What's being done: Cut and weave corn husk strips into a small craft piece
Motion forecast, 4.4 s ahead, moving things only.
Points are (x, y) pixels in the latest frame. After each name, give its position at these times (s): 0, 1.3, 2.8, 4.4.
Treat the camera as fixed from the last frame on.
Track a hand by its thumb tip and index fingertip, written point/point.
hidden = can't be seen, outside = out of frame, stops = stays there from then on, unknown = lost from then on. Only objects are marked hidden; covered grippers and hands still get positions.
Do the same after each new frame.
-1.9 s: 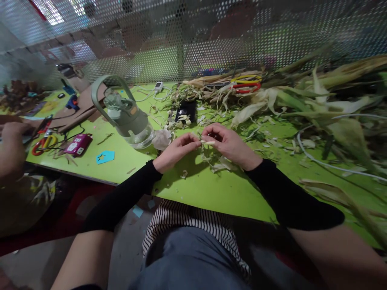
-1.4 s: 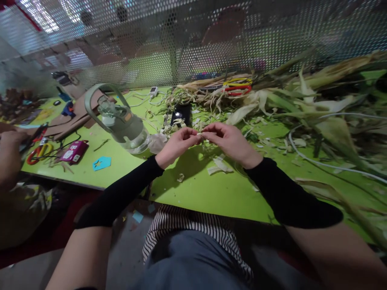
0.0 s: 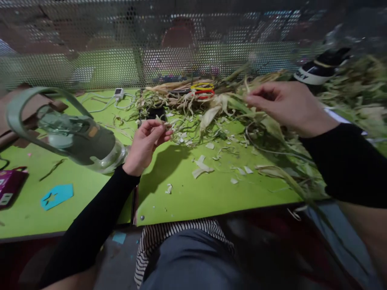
red and yellow scissors: (195, 91) (191, 89) (221, 145) (232, 154)
small woven corn husk piece: (169, 126) (184, 142) (181, 141) (181, 142)
left hand: (167, 123)/(159, 127) (184, 143)/(181, 142) (181, 139)/(178, 140) (183, 142)/(181, 137)
right hand: (241, 99)/(245, 104) (196, 95)/(199, 90) (211, 153)/(227, 147) (223, 157)/(231, 160)

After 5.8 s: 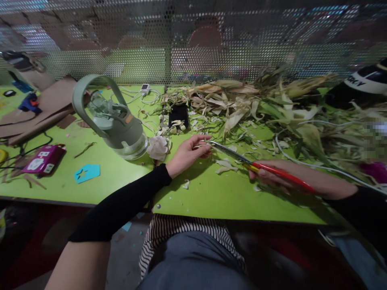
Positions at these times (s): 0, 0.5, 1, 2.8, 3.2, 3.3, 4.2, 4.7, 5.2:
red and yellow scissors: hidden (260, 165) (262, 169) (260, 170) (261, 172) (254, 174) (247, 170) (250, 157) (240, 156)
small woven corn husk piece: (207, 142) (207, 142) (213, 147) (212, 152) (206, 143) (208, 142) (209, 140) (206, 139) (199, 134)
left hand: (210, 146)/(211, 139) (214, 149)/(212, 138) (217, 153)/(215, 145) (214, 146)/(209, 148) (208, 142)/(206, 142) (208, 141)/(206, 142) (211, 144)/(209, 144) (203, 136)/(202, 135) (197, 132)/(196, 133)

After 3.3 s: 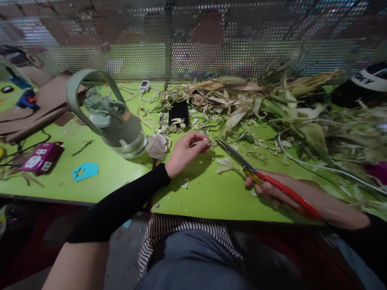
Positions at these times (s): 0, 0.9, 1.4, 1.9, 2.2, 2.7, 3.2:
red and yellow scissors: (255, 174) (248, 170) (252, 157) (241, 155) (231, 155) (228, 153) (226, 156)
small woven corn husk piece: (209, 141) (210, 139) (206, 138) (199, 132) (197, 128) stops
left hand: (209, 140)/(206, 141) (211, 143)/(209, 143) (203, 135)/(202, 134) (197, 130)/(196, 131) (194, 127)/(191, 126) (196, 131)/(194, 129) (196, 128)/(194, 128)
right hand: (252, 182)/(246, 187) (242, 177)/(249, 185) (248, 158)/(242, 171) (227, 158)/(241, 162) (219, 161)/(232, 163) (216, 158)/(224, 163) (211, 161)/(221, 163)

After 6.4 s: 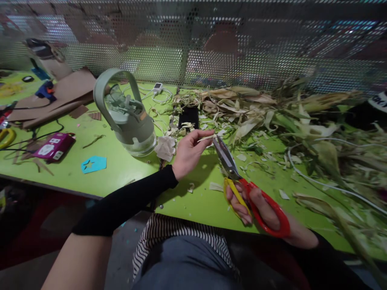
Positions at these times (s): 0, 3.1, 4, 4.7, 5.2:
red and yellow scissors: (239, 182) (243, 182) (248, 183) (260, 181) (253, 174)
small woven corn husk piece: (210, 138) (215, 141) (218, 141) (216, 141) (215, 139)
left hand: (212, 138)/(213, 134) (219, 140)/(213, 138) (222, 141)/(215, 138) (215, 142)/(213, 138) (213, 140)/(211, 138)
right hand: (251, 186)/(227, 197) (267, 194)/(231, 197) (263, 191)/(237, 198) (275, 189)/(249, 197) (281, 181)/(241, 191)

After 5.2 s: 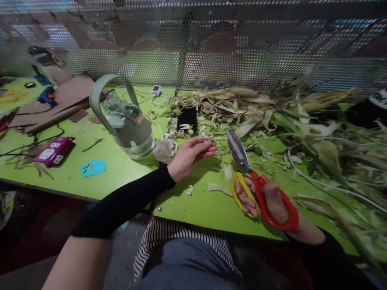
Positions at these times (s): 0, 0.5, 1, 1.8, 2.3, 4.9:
red and yellow scissors: (250, 176) (243, 178) (244, 179) (252, 182) (256, 184) (270, 179)
small woven corn husk piece: (212, 141) (213, 140) (214, 141) (214, 142) (216, 145) (219, 147)
left hand: (211, 142)/(208, 140) (214, 141)/(208, 139) (217, 142)/(212, 141) (214, 143)/(212, 141) (216, 146)/(215, 143) (216, 147)/(215, 145)
right hand: (278, 182)/(240, 192) (247, 187)/(231, 190) (257, 188)/(233, 194) unknown

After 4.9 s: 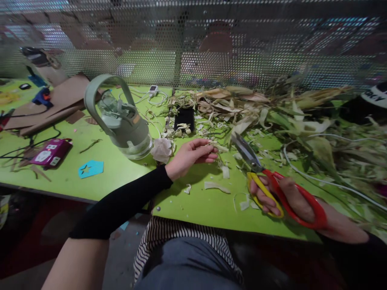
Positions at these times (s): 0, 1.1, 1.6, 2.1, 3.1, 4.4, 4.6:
red and yellow scissors: (265, 176) (233, 150) (230, 152) stops
small woven corn husk piece: (216, 146) (204, 138) (213, 143) (214, 147) (212, 147) (211, 141) (211, 141)
left hand: (213, 146)/(212, 144) (205, 137)/(202, 137) (219, 145)/(211, 144) (220, 150)/(212, 149) (217, 150)/(208, 146) (210, 145)/(205, 139) (212, 142)/(204, 141)
right hand: (280, 174)/(251, 193) (223, 152)/(240, 160) (217, 141)/(213, 140) (216, 145)/(218, 149) (216, 145)/(215, 148) (219, 139)/(219, 140) (217, 141)/(217, 139)

